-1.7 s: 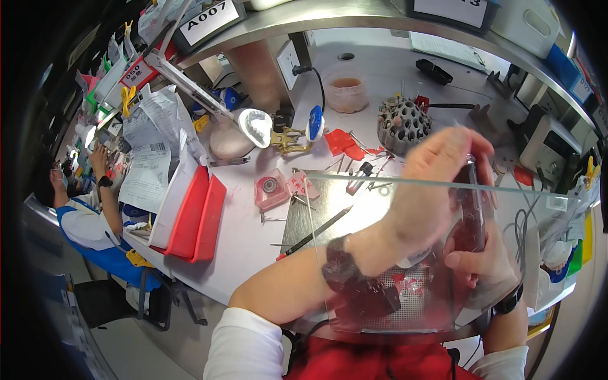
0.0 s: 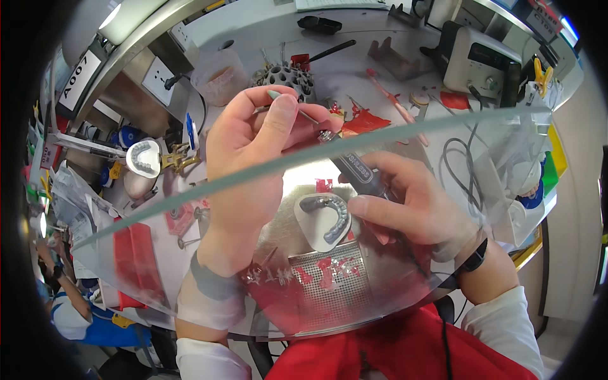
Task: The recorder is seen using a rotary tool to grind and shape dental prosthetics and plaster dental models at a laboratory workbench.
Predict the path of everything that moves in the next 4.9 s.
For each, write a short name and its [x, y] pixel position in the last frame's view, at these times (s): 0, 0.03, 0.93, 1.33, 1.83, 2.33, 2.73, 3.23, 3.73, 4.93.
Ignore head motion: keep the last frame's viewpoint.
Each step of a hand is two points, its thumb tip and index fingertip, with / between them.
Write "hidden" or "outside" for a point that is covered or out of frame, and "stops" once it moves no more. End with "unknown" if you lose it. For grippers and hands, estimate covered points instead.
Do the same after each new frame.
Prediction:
dark gray rotary handpiece: [375, 188] [375, 189] [378, 189] [365, 128] [457, 152] [448, 150] [448, 158] [442, 153] [391, 73] [394, 64]
green-tipped grinding bur: [283, 101] [281, 100] [317, 109] hidden hidden hidden hidden hidden [225, 7] [233, 0]
gray dental model with implant posts: hidden hidden hidden hidden [67, 284] [70, 273] [55, 274] [172, 175] [225, 111] [242, 99]
tooth-colored dental bridge: hidden hidden hidden hidden [63, 279] [65, 267] [49, 271] [168, 149] [245, 78] [260, 50]
left hand: [286, 103]/[302, 100] [283, 99]/[300, 97] [369, 170]/[371, 138] [340, 96]/[351, 119] [197, 234]/[186, 207] [79, 290]/[57, 272] [64, 274]/[47, 268] [183, 197]/[136, 159] [254, 132]/[209, 69] [237, 129]/[215, 49]
right hand: [354, 206]/[349, 189] [355, 205]/[349, 188] [354, 210]/[351, 199] [383, 158]/[388, 96] [411, 130]/[407, 111] [402, 133]/[396, 115] [393, 145]/[390, 126] [362, 151]/[357, 112] [248, 83]/[268, 22] [260, 77]/[282, 9]

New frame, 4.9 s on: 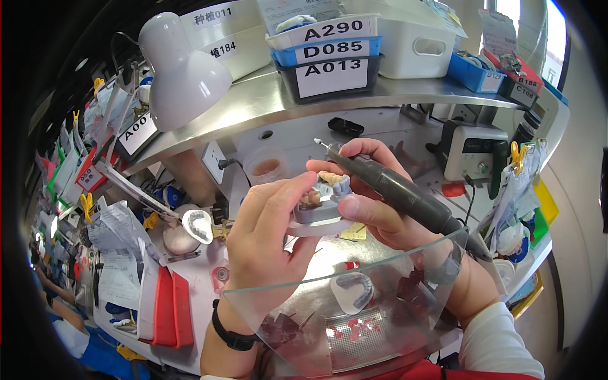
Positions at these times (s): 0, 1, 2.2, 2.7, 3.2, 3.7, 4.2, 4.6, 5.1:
dark gray rotary handpiece: [409, 198] [422, 197] [425, 187] [420, 195] [419, 194] [419, 195] [418, 194] [418, 196] [416, 202]
green-tipped grinding bur: [320, 142] [338, 119] [340, 134] [322, 146] [323, 148] [322, 148] [320, 148] [326, 137] [322, 138]
gray dental model with implant posts: [319, 209] [317, 214] [339, 226] [329, 223] [328, 220] [327, 219] [328, 218] [312, 202] [312, 208]
tooth-colored dental bridge: [332, 178] [331, 201] [346, 185] [328, 199] [329, 200] [328, 200] [331, 205] [327, 189] [323, 193]
left hand: [311, 226]/[315, 180] [344, 245]/[304, 157] [364, 244]/[332, 185] [357, 233]/[326, 178] [353, 232]/[322, 176] [350, 231]/[322, 174] [353, 242]/[322, 162] [331, 223]/[303, 164] [311, 223]/[298, 188]
right hand: [344, 206]/[344, 149] [351, 198]/[362, 139] [357, 187]/[365, 147] [346, 197]/[352, 156] [344, 203]/[352, 157] [345, 204]/[351, 158] [345, 206]/[346, 161] [347, 201]/[348, 152] [341, 213]/[347, 154]

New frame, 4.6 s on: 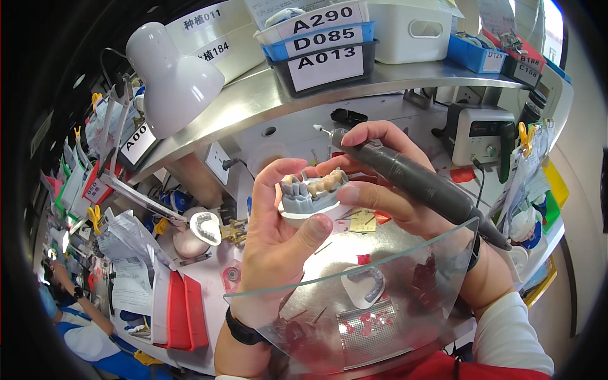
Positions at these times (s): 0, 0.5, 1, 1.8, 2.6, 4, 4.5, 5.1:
dark gray rotary handpiece: [423, 184] [420, 191] [398, 176] [453, 189] hidden hidden hidden hidden
gray dental model with implant posts: [312, 198] [312, 204] [304, 201] [217, 277] outside [141, 332] stops
tooth-colored dental bridge: [326, 182] [323, 187] hidden hidden [124, 361] hidden hidden hidden
left hand: [331, 218]/[299, 159] [310, 220]/[296, 184] [336, 211]/[318, 170] [250, 276]/[229, 247] [138, 378]/[114, 348] [157, 322]/[136, 319] stops
right hand: [347, 194]/[346, 143] [341, 207]/[345, 145] [351, 187]/[354, 137] [414, 183]/[406, 165] [468, 176]/[457, 160] [382, 217]/[380, 203] [399, 244]/[398, 229] [399, 251]/[398, 237]

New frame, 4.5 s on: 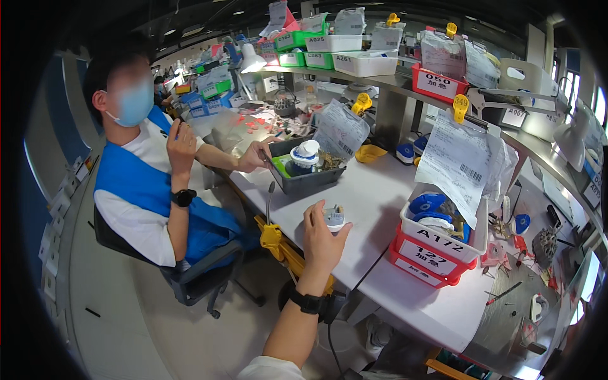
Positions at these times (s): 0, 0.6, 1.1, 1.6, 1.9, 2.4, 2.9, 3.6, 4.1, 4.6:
gray dental model with implant posts: [333, 218] [332, 219] [333, 217] [334, 218] [349, 214] [356, 212] [353, 213] [357, 215] [357, 215] hidden
tooth-colored dental bridge: hidden hidden hidden [339, 210] [351, 206] [359, 205] [357, 210] [359, 212] [359, 212] hidden
left hand: [349, 226]/[324, 202] [347, 227]/[323, 202] [348, 226]/[323, 201] [341, 223]/[322, 201] [347, 217]/[337, 195] [354, 215]/[343, 193] [355, 226]/[336, 196] [353, 199]/[342, 175] [403, 322]/[408, 301] [495, 317]/[498, 304]
right hand: [524, 313]/[526, 305] [520, 317]/[522, 310] [521, 311]/[523, 303] [528, 309]/[529, 301] [537, 305]/[537, 297] [538, 293]/[538, 285] [540, 270]/[540, 262] [531, 239]/[531, 231] [541, 236]/[540, 229] [577, 277]/[576, 268]

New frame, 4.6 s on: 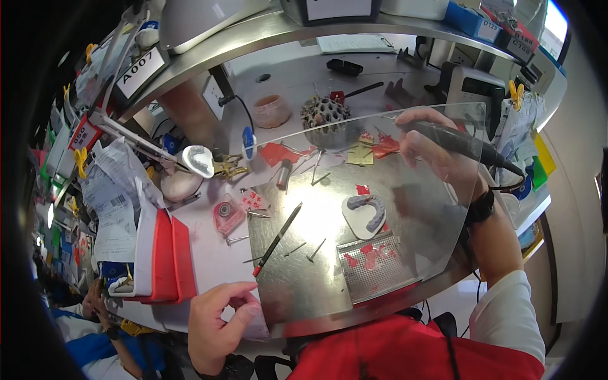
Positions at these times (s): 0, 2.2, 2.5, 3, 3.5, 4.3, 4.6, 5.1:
dark gray rotary handpiece: [464, 144] [432, 190] [428, 200] [427, 204] [430, 204] [426, 203] [426, 205] [424, 209]
left hand: [255, 307]/[252, 288] [362, 204]/[358, 192] [363, 212]/[362, 201] [363, 210]/[363, 201] [357, 209]/[357, 200] [360, 212]/[365, 201] stops
right hand: [412, 132]/[401, 120] [381, 186]/[379, 169] [381, 191]/[378, 177] [380, 194]/[377, 179] [383, 196]/[376, 181] [378, 196]/[374, 181] [379, 196]/[374, 182] [381, 208]/[377, 180]

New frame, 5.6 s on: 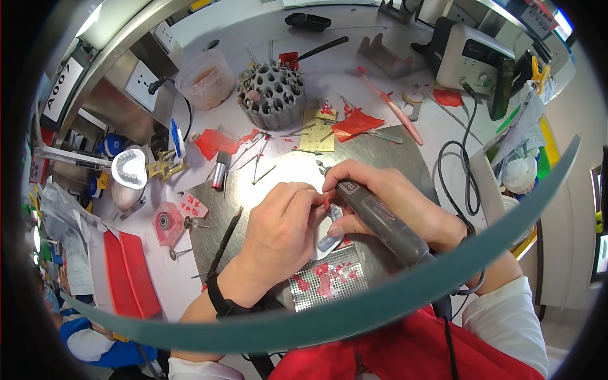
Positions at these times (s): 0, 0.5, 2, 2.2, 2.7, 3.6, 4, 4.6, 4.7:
dark gray rotary handpiece: [388, 226] [386, 225] [432, 166] [476, 232] [426, 247] [427, 248] [429, 248] [444, 232] [446, 219]
green-tipped grinding bur: [321, 165] [322, 167] [363, 98] [378, 198] [332, 223] [335, 225] [336, 225] [345, 213] [349, 196]
small dental crown: hidden hidden [313, 197] [312, 214] [318, 221] [324, 227] [325, 227] [322, 220] [313, 221]
left hand: [317, 213]/[321, 200] [319, 215]/[321, 202] [310, 206]/[316, 194] [300, 218]/[307, 202] [303, 225]/[314, 207] [312, 234]/[321, 217] [311, 236]/[320, 219] [311, 231]/[320, 207] [305, 224]/[312, 197]
right hand: [337, 232]/[333, 190] [338, 237]/[334, 194] [384, 184]/[382, 119] [400, 241]/[409, 188] [368, 266]/[358, 218] [359, 260]/[357, 223] [363, 262]/[359, 226] [381, 248]/[369, 211] [386, 228]/[374, 197]

